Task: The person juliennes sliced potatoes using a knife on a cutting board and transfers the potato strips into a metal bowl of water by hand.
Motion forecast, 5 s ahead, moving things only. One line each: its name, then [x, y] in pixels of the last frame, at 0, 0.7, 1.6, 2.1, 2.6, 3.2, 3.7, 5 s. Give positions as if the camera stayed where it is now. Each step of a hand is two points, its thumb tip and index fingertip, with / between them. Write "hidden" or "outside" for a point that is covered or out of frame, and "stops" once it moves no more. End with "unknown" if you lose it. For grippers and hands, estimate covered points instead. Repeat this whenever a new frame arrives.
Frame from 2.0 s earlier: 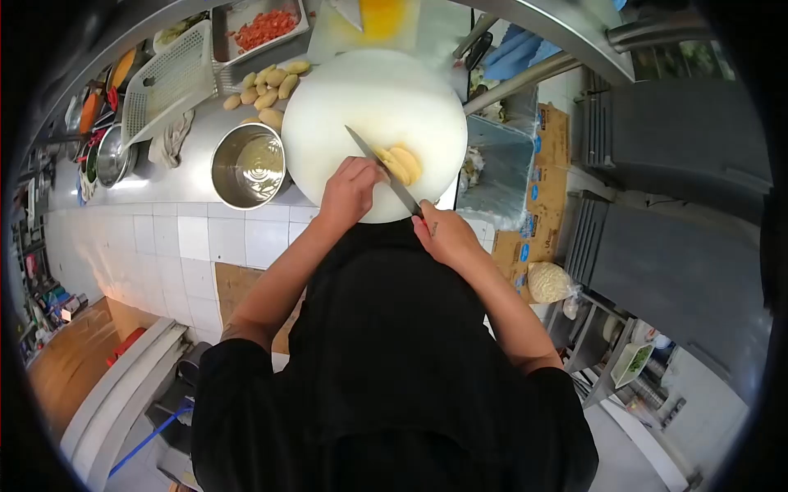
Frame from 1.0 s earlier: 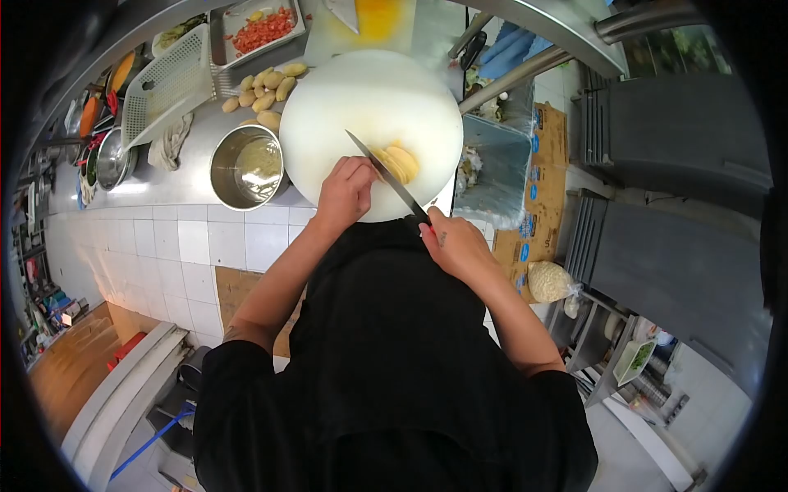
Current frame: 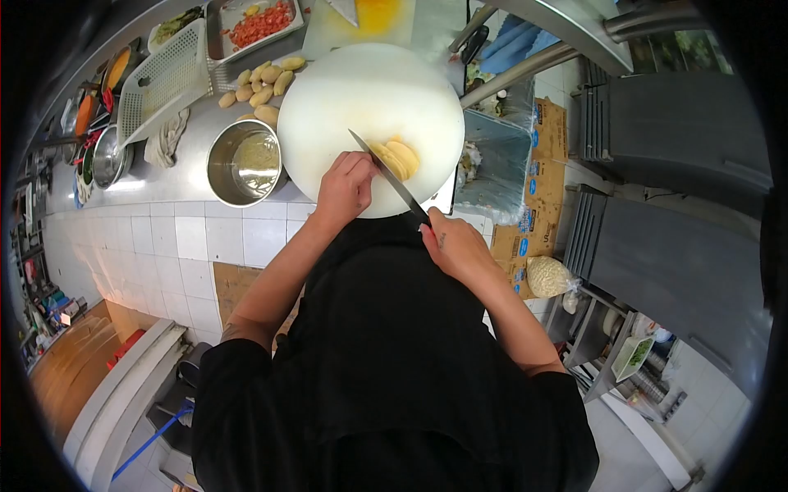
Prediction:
red-handled chef's knife: [398, 187] [397, 176] [404, 161] [417, 108] [424, 119] stops
left hand: [365, 174]/[372, 171] [367, 173]/[375, 169] [400, 181]/[404, 169] [342, 174]/[341, 171] [375, 202]/[377, 197] [372, 170]/[376, 160] [370, 179]/[368, 172] [368, 179]/[373, 172]
right hand: [426, 230]/[436, 227] [419, 221]/[433, 220] [438, 217]/[434, 189] [435, 154]/[432, 128] [386, 208]/[388, 196] [404, 177]/[406, 171] [396, 175]/[396, 173] [399, 181]/[409, 177]

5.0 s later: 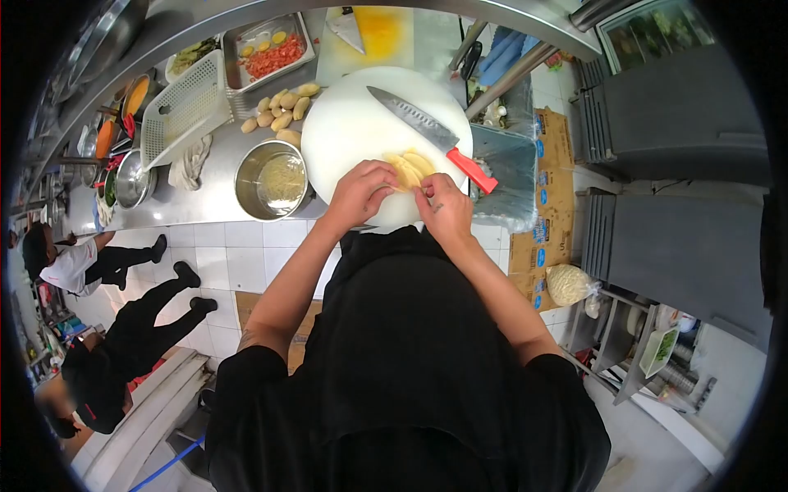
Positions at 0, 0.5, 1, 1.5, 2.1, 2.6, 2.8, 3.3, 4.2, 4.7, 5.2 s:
left hand: [388, 191]/[393, 183] [385, 192]/[387, 185] [388, 184]/[390, 174] [391, 180]/[394, 170] [391, 182]/[388, 167] [388, 191]/[388, 182] [390, 192]/[390, 182] [397, 187]/[407, 171] [382, 190]/[387, 176] [389, 184]/[396, 171] [389, 192]/[395, 180]
right hand: [417, 191]/[426, 186] [434, 188]/[437, 185] [423, 192]/[426, 195] [421, 193]/[425, 194] [423, 192]/[427, 190] [421, 194]/[425, 192] [420, 196]/[425, 194] [421, 196]/[426, 193] [436, 206]/[439, 203] [422, 183]/[425, 178] [424, 185]/[426, 180]

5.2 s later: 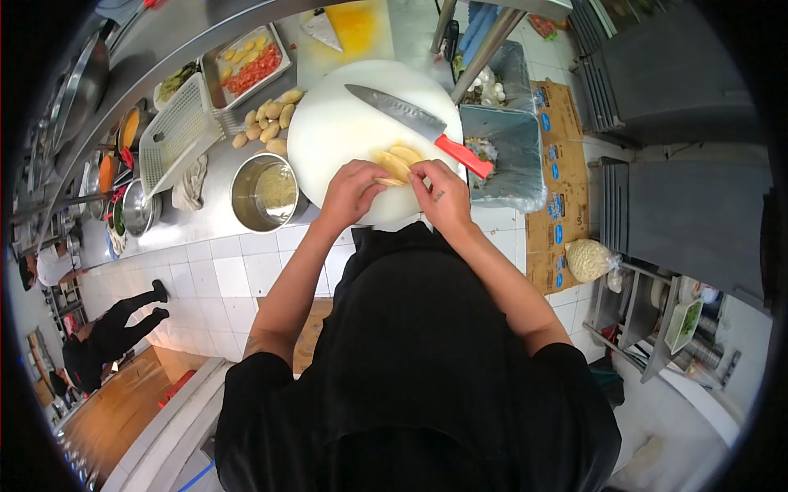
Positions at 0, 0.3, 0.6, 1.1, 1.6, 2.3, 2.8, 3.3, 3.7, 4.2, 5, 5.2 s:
red-handled chef's knife: [421, 123] [421, 123] [421, 123] [421, 123] [421, 123] [421, 123] [421, 123] [421, 123] [421, 123] [421, 123] [424, 125] [434, 137]
left hand: [381, 188]/[385, 176] [382, 187]/[386, 175] [383, 185]/[388, 172] [385, 189]/[390, 174] [387, 178]/[383, 146] [377, 177]/[377, 153] [380, 180]/[382, 154] [387, 183]/[390, 158] [398, 187]/[403, 144] [393, 182]/[400, 149] [421, 171]/[411, 139] [420, 179]/[415, 149]
right hand: [414, 177]/[415, 172] [415, 177]/[416, 173] [416, 175]/[418, 171] [417, 180]/[420, 178] [419, 184]/[424, 181] [418, 185]/[422, 181] [422, 184]/[424, 179] [423, 179]/[425, 174] [430, 172]/[432, 167] [419, 175]/[419, 176] [451, 165]/[450, 135] [465, 178]/[467, 150]

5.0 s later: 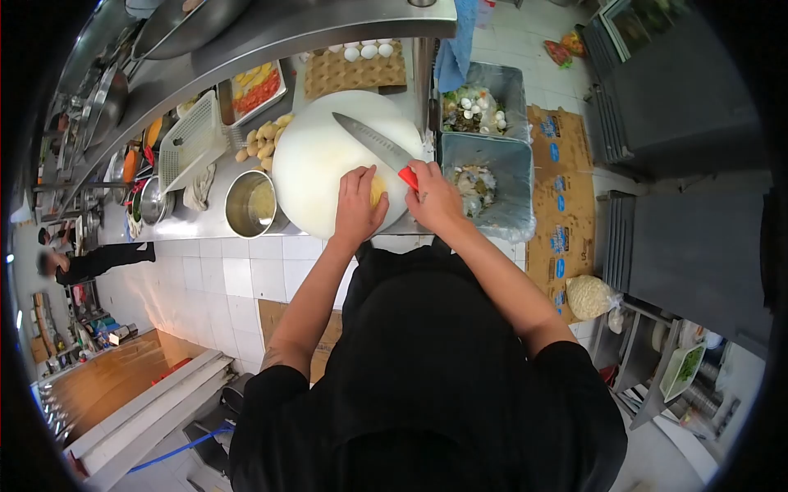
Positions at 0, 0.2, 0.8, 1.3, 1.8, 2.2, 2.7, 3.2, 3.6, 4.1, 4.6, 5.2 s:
red-handled chef's knife: [389, 153] [396, 164] [416, 183] [419, 185] [419, 190] [422, 193] [422, 195] [401, 196] [399, 210] [394, 201] [391, 202] [387, 202]
left hand: [384, 195]/[373, 166] [382, 203]/[377, 175] [389, 202]/[382, 170] [385, 207]/[382, 183] [384, 204]/[382, 173] [384, 204]/[379, 165] [302, 188]/[299, 185] [355, 205]/[371, 199] stops
right hand: [412, 191]/[412, 162] [422, 204]/[427, 177] [432, 232]/[440, 209] [433, 230]/[439, 213] [440, 231]/[440, 215] [440, 236]/[445, 225] [442, 237]/[448, 227] [428, 234]/[436, 230] [430, 250]/[440, 248] [422, 236]/[430, 234] [419, 242]/[429, 238] [409, 239]/[422, 235]

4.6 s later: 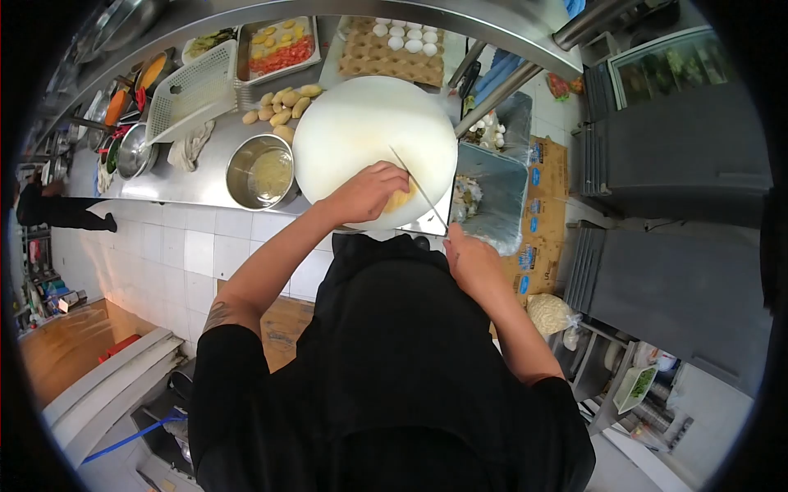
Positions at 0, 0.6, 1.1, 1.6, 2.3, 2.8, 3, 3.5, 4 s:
red-handled chef's knife: [426, 198] [423, 197] [420, 197] [418, 193] [420, 198] [417, 192] [415, 191] stops
right hand: [446, 242]/[455, 239] [438, 238]/[449, 236] [436, 236]/[446, 235] [434, 232]/[443, 229] [435, 235]/[444, 232] [434, 232]/[443, 229] [430, 228]/[439, 224] [429, 228]/[437, 224] [422, 223]/[431, 221]

